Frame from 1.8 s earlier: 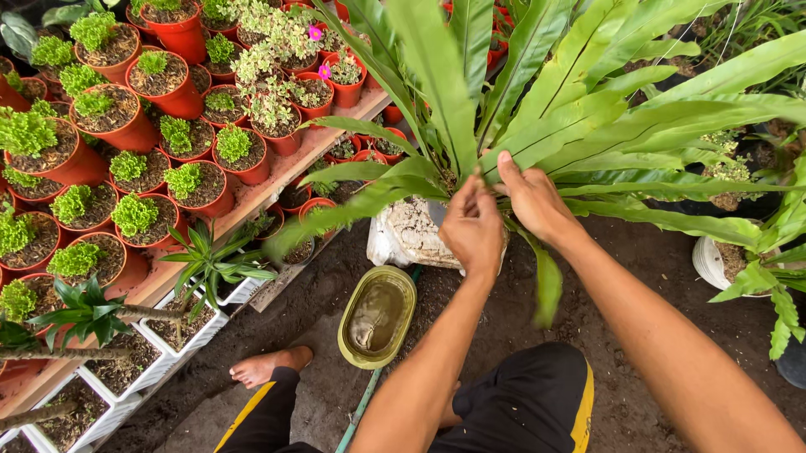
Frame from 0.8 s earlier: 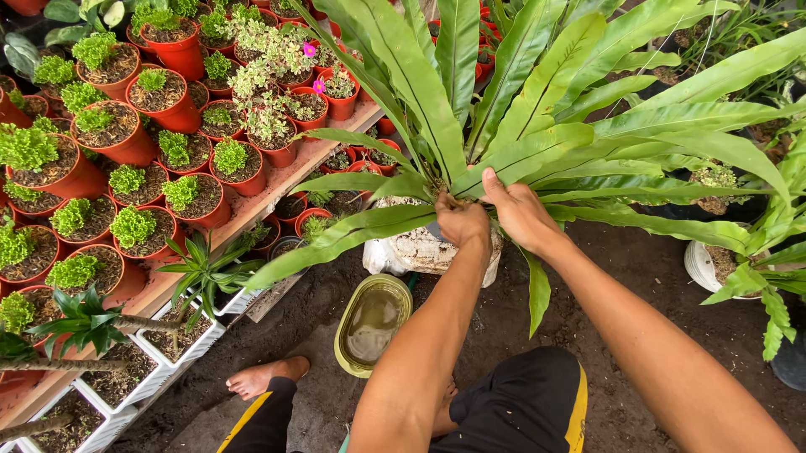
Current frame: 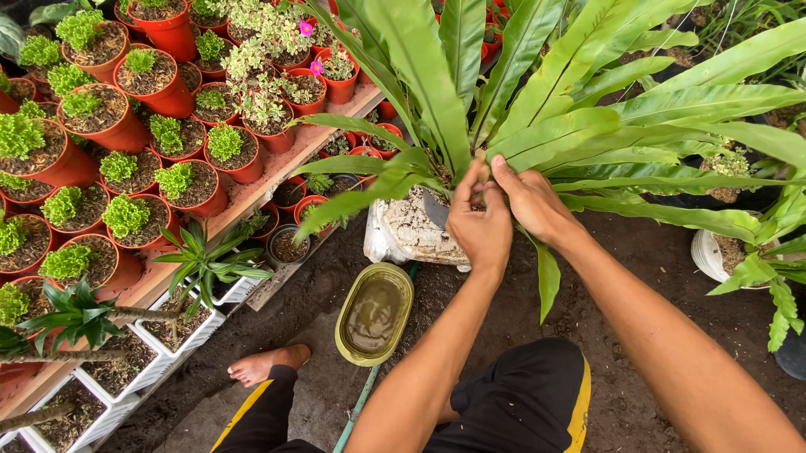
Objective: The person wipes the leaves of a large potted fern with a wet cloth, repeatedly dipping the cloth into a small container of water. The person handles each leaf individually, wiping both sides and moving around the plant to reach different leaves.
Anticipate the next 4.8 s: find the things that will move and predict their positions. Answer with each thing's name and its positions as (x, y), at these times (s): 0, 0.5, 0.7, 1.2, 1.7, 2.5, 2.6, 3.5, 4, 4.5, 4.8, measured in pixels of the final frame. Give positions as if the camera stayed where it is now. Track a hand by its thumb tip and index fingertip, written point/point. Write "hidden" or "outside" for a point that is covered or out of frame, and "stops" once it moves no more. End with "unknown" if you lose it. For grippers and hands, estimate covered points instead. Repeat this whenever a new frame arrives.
small tan wet cloth: (482, 174) (501, 162) (513, 155) (591, 151) (621, 378) (368, 312) (367, 311) hidden hidden hidden hidden
left hand: (490, 181)/(476, 155) (515, 175)/(493, 150) (530, 167)/(507, 145) (597, 198)/(577, 148) (574, 376)/(580, 353) (374, 327)/(376, 323) (369, 326)/(369, 323) (446, 254)/(469, 240) (456, 213)/(458, 211) (453, 197)/(451, 192) (460, 223)/(460, 215)
right hand: (496, 157)/(483, 176) (510, 152)/(502, 137) (517, 158)/(515, 129) (595, 192)/(596, 125) (800, 377)/(693, 252) (476, 161)/(461, 193) (454, 181)/(456, 197) (457, 270)/(451, 233) (462, 277)/(451, 232) (476, 280)/(459, 237) (474, 285)/(458, 239)

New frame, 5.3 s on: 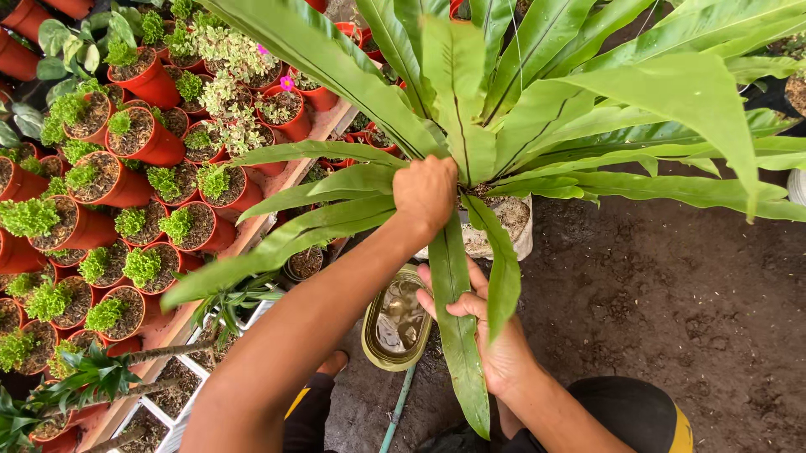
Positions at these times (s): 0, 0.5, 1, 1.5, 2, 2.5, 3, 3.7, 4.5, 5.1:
small tan wet cloth: hidden hidden hidden (456, 267) (454, 347) (478, 420) (386, 317) (368, 321) (457, 301) (471, 413)
left hand: (443, 182)/(442, 180) (438, 208)/(443, 200) (439, 205)/(448, 192) (439, 282)/(460, 262) (428, 390)/(453, 367) outside (401, 326)/(398, 320) (370, 318)/(375, 316) (421, 319)/(449, 304) (469, 451)/(478, 434)
right hand: (452, 311)/(441, 250) (455, 312)/(443, 251) (457, 308)/(442, 245) (486, 285)/(441, 261) (489, 269)/(438, 247) (454, 259)/(442, 221) (438, 299)/(437, 244) (431, 306)/(443, 247) (482, 285)/(443, 268) (454, 271)/(437, 232)

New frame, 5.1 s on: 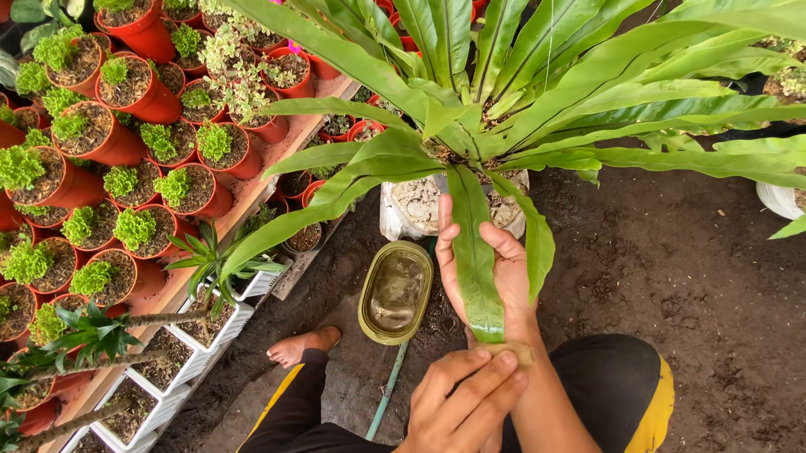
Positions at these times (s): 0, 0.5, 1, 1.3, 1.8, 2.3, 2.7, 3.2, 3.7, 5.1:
small tan wet cloth: (506, 354) hidden hidden hidden hidden hidden hidden hidden hidden (495, 290)
left hand: (502, 389)/(516, 370) (449, 243)/(479, 227) (463, 193)/(465, 187) (453, 152)/(457, 150) (449, 186)/(459, 181) (449, 176)/(450, 166) (452, 170)/(453, 158) (447, 184)/(452, 176) (451, 155)/(453, 155) (467, 313)/(493, 292)
right hand: (486, 226)/(468, 190) (473, 267)/(469, 218) (476, 282)/(467, 222) (474, 284)/(468, 227) (456, 225)/(440, 198) (449, 236)/(444, 191) (451, 237)/(447, 190) (459, 232)/(448, 192) (456, 239)/(448, 189) (510, 240)/(453, 225)

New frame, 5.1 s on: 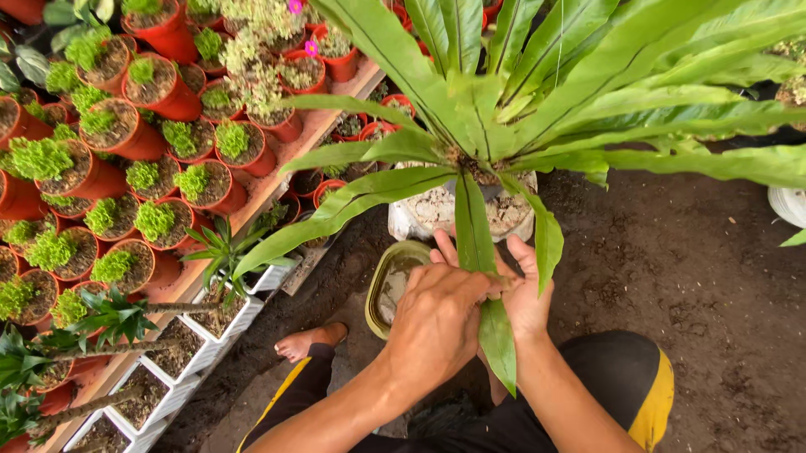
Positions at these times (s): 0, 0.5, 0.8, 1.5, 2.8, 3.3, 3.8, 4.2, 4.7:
small tan wet cloth: (500, 284) (498, 357) (509, 397) (399, 297) hidden hidden hidden hidden hidden
left hand: (472, 306)/(497, 286) (486, 393)/(506, 369) (501, 446)/(515, 426) (403, 310)/(402, 308) (385, 256)/(394, 234) (452, 264)/(469, 246) (469, 177)/(469, 177) (474, 157)/(468, 158) (463, 195)/(466, 171)
right hand: (515, 238)/(460, 222) (535, 266)/(474, 236) (511, 263)/(479, 230) (502, 324)/(490, 303) (455, 239)/(439, 208) (469, 265)/(464, 224) (469, 274)/(454, 227) (480, 276)/(467, 223) (484, 269)/(469, 220)

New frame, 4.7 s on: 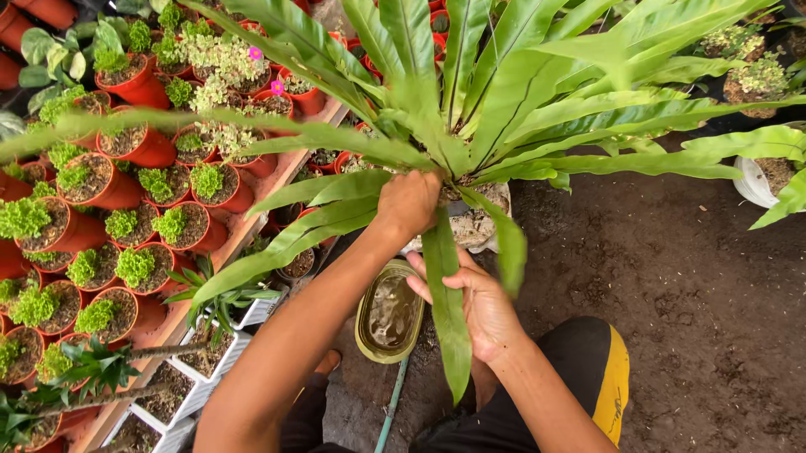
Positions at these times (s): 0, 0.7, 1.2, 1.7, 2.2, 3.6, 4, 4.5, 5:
small tan wet cloth: hidden (428, 324) (408, 380) (389, 313) hidden (481, 153) (472, 161) (480, 155) (470, 164)
left hand: (429, 208)/(430, 185) (415, 342)/(416, 288) (396, 392)/(378, 379) (394, 315)/(396, 312) (394, 310)/(395, 304) (464, 168)/(484, 151) (462, 179)/(480, 159) (472, 171)/(487, 152) (461, 174)/(475, 160)
right hand: (445, 277)/(430, 232) (473, 252)/(425, 237) (467, 242)/(425, 224) (463, 171)/(469, 129) (483, 123)/(478, 116) (509, 104)/(506, 128) (489, 120)/(504, 147) (510, 114)/(505, 128) (508, 112)/(504, 128)

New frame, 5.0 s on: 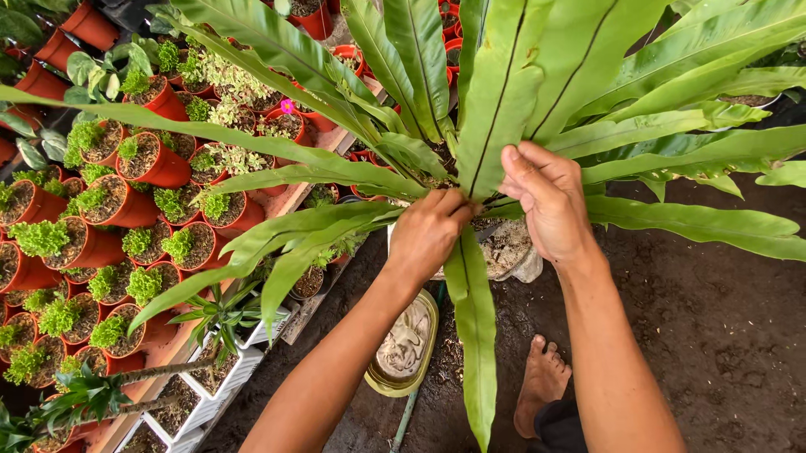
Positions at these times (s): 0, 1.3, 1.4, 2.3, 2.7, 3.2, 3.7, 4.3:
small tan wet cloth: (474, 206) (371, 345) (383, 347) hidden hidden hidden hidden hidden
left hand: (461, 217)/(480, 201) (371, 354)/(374, 335) (382, 354)/(382, 342) (405, 365)/(402, 343) (412, 360)/(409, 354) (417, 353)/(405, 349) (403, 328)/(395, 316) (347, 309)/(344, 294)
right hand: (512, 153)/(507, 173) (510, 243)/(521, 265) (508, 244)/(527, 260) (408, 239)/(394, 233) (440, 220)/(407, 234) (405, 244)/(374, 244) (398, 256)/(376, 250) (397, 271)/(399, 231)

